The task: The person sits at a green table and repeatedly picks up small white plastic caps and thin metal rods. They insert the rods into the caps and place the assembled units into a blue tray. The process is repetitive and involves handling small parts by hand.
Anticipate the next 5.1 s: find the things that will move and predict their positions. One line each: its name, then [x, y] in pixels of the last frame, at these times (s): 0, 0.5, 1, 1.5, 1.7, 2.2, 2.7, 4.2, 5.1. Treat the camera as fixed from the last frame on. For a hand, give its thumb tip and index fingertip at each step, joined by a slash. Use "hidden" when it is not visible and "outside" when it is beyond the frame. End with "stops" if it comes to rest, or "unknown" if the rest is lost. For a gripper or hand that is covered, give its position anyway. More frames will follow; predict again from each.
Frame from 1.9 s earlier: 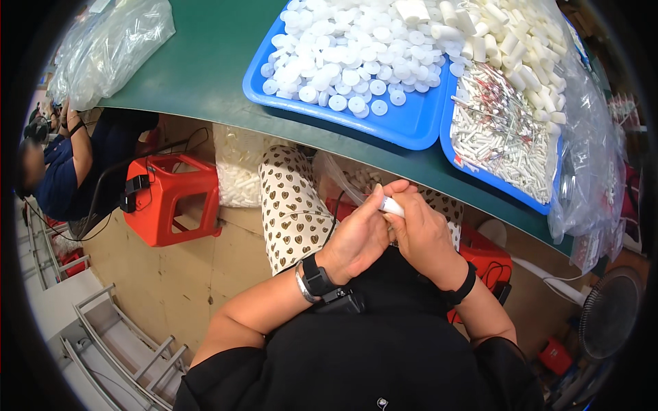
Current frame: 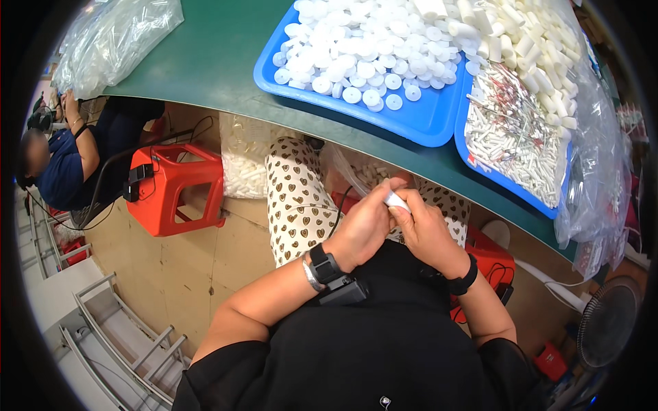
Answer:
round white plastic cap: hidden hidden hidden hidden hidden hidden [424, 142] [429, 194] [420, 186]
thin rod with wires: hidden hidden hidden hidden hidden hidden [525, 148] [437, 196] [435, 204]
left hand: [380, 179]/[404, 180] [376, 174]/[406, 176] [385, 186]/[410, 190] [393, 177]/[400, 174] [402, 122]/[405, 105] [392, 106]/[396, 98] [415, 130]/[425, 125] [418, 185]/[436, 187] [408, 174]/[425, 175]
right hand: [395, 209]/[394, 195] [393, 208]/[394, 195] [397, 198]/[391, 198] [445, 217]/[443, 206] [526, 166]/[520, 150] [530, 160]/[534, 150] [527, 159]/[532, 161] [443, 206]/[448, 206] [488, 135]/[488, 129]

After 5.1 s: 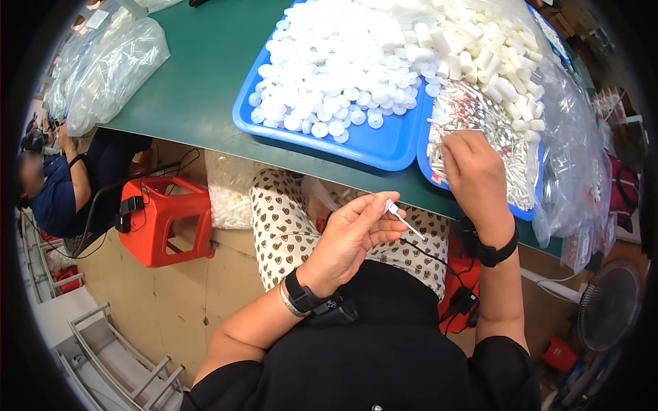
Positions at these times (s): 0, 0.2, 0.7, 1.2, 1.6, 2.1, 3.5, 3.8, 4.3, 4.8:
round white plastic cap: [390, 207] [377, 195] [376, 188] [386, 198] [388, 208] [401, 218] [392, 231] [376, 219] [378, 224] [371, 216]
thin rod with wires: [405, 222] [398, 210] [397, 198] [397, 205] [398, 220] [409, 232] hidden [405, 245] [408, 245] [409, 226]
small white sleeve: hidden [434, 180] [418, 207] [408, 210] [407, 229] [417, 242] hidden hidden hidden hidden
white foam cylinder: hidden hidden hidden hidden [516, 111] [428, 220] [405, 244] [393, 234] [395, 236] [393, 222]
left hand: [376, 197]/[394, 196] [364, 189]/[383, 182] [366, 184]/[381, 174] [375, 196]/[388, 184] [376, 200]/[395, 197] [386, 209]/[406, 206] [398, 237]/[405, 215] [385, 216]/[392, 220] [389, 219]/[398, 224] [386, 211]/[392, 212]
right hand: [451, 151]/[451, 145] [443, 190]/[444, 183] [427, 211]/[429, 205] [432, 191]/[423, 188] [524, 131]/[522, 117] [426, 231]/[427, 204] [431, 237]/[432, 225] [550, 191]/[558, 188] [551, 186]/[558, 178] [412, 245]/[417, 223]

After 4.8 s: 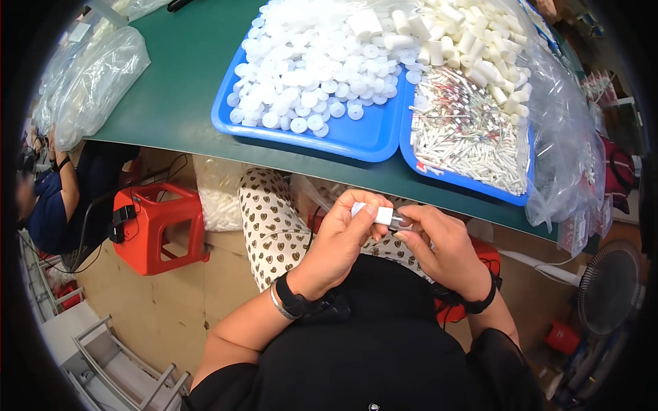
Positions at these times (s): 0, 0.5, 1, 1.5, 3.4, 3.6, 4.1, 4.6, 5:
round white plastic cap: [357, 210] [370, 229] [368, 217] [353, 213] hidden hidden hidden hidden hidden
white foam cylinder: [380, 215] [383, 230] [382, 219] [367, 219] hidden hidden hidden hidden hidden
round white plastic cap: hidden hidden hidden hidden hidden hidden hidden [373, 176] [367, 197]
thin rod with wires: hidden hidden hidden hidden hidden hidden [461, 155] [431, 187] [398, 207]
left hand: [372, 204]/[379, 204] [395, 240]/[405, 204] [363, 204]/[390, 191] [348, 200]/[376, 194] [336, 205]/[348, 204] [347, 184]/[351, 177] [354, 118]/[356, 104] [359, 175]/[374, 154] [352, 192]/[369, 195]
right hand: [402, 237]/[405, 215] [387, 238]/[382, 223] [381, 228]/[385, 208] [363, 229]/[368, 209] [366, 217]/[376, 215] [423, 208]/[421, 201] [469, 158]/[470, 149] [437, 194]/[445, 190] [411, 214]/[414, 207]

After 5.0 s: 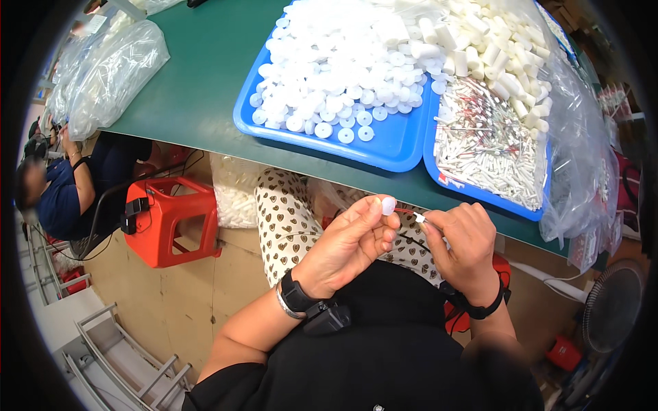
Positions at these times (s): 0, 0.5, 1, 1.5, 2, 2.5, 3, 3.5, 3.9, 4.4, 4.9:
round white plastic cap: [388, 206] [404, 218] [397, 211] [385, 203] [382, 195] [398, 206] [388, 200] [386, 208] [388, 203] [403, 210] [401, 223]
thin rod with wires: [417, 217] [412, 223] [406, 220] [404, 218] [411, 202] [413, 209] [403, 206] [397, 219] [404, 214] hidden hidden
small white sleeve: hidden hidden hidden hidden [449, 206] [426, 211] [414, 208] [405, 226] [413, 221] hidden hidden
white foam cylinder: hidden hidden hidden hidden hidden hidden hidden [515, 105] [461, 181] [418, 217] [412, 239]
left hand: [372, 200]/[389, 204] [394, 217]/[407, 210] [381, 210]/[397, 206] [373, 202]/[386, 200] [373, 197]/[385, 183] [390, 209]/[404, 189] [381, 204]/[397, 186] [377, 200]/[397, 196] [377, 199]/[399, 187] [402, 215]/[412, 194] [410, 232]/[413, 213]
right hand: [429, 225]/[433, 218] [420, 231]/[424, 227] [414, 222]/[416, 219] [465, 169]/[467, 165] [455, 211]/[455, 206] [441, 211]/[439, 216] [493, 152]/[491, 155] [519, 110]/[523, 104] [465, 191]/[470, 177] [431, 225]/[435, 217] [505, 201]/[504, 192]

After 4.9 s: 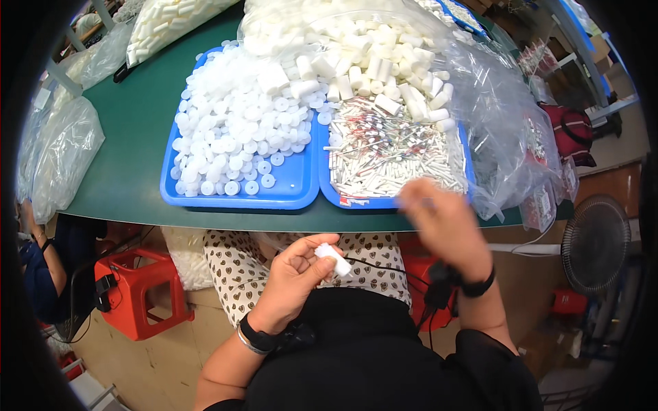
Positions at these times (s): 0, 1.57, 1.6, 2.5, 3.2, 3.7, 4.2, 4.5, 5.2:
round white plastic cap: [322, 251] [322, 265] [321, 265] [301, 252] [302, 256] hidden hidden hidden hidden
white foam cylinder: [336, 262] [335, 263] [334, 264] [311, 255] [314, 259] [313, 238] hidden hidden hidden
left hand: [330, 257]/[333, 238] [342, 268]/[348, 237] [343, 269]/[349, 236] [286, 243]/[319, 231] [290, 242]/[320, 234] [301, 245]/[324, 248] [269, 198]/[268, 183] [275, 179]/[270, 166] [313, 219]/[324, 221]
right hand: [419, 201]/[416, 193] [334, 271]/[334, 256] [332, 272]/[332, 258] [310, 263]/[309, 248] [312, 266]/[307, 262] [315, 250]/[319, 235] [390, 174]/[382, 165] [381, 169]/[374, 163] [372, 220]/[366, 210]

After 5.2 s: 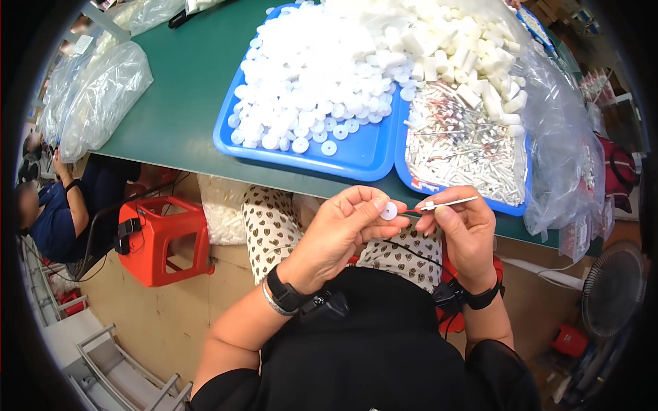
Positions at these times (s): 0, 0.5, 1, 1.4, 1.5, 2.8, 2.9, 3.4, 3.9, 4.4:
round white plastic cap: [389, 211] [381, 216] [382, 218] [384, 218] [384, 217] [365, 205] [364, 202] [376, 208] [372, 210] [374, 218]
thin rod with wires: [438, 204] [422, 212] [416, 218] [395, 219] [393, 220] [385, 215] [386, 212] [390, 213] [389, 217] [385, 230]
small white sleeve: hidden hidden hidden hidden hidden hidden [421, 214] [404, 217] [399, 221] [393, 237]
left hand: [380, 195]/[390, 199] [365, 202]/[384, 204] [366, 207]/[384, 204] [375, 212]/[389, 209] [374, 214]/[389, 211] [353, 202]/[369, 197] [353, 201]/[368, 194] [370, 210]/[380, 195] [364, 210]/[381, 200] [363, 210]/[385, 207]
right hand: [440, 208]/[436, 197] [423, 217]/[418, 207] [416, 224]/[412, 213] [406, 229]/[404, 221] [405, 228]/[403, 221] [442, 192]/[443, 186] [429, 212]/[431, 205] [410, 221]/[411, 214] [442, 177]/[443, 169] [498, 118]/[504, 114]

